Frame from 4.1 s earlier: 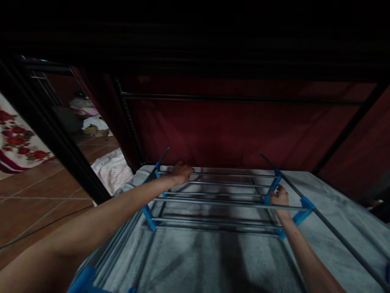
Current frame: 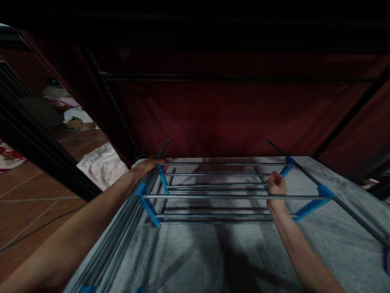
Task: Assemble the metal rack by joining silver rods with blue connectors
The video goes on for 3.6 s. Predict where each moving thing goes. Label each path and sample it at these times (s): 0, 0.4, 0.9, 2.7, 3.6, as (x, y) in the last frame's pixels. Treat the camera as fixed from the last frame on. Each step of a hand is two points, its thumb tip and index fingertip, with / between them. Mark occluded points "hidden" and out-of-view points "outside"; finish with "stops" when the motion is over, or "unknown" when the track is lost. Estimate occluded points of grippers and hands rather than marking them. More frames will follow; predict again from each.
right hand: (268, 178)/(271, 172) (205, 193)/(199, 186) (183, 190)/(179, 188) (190, 185)/(191, 185) (189, 185)/(191, 187)

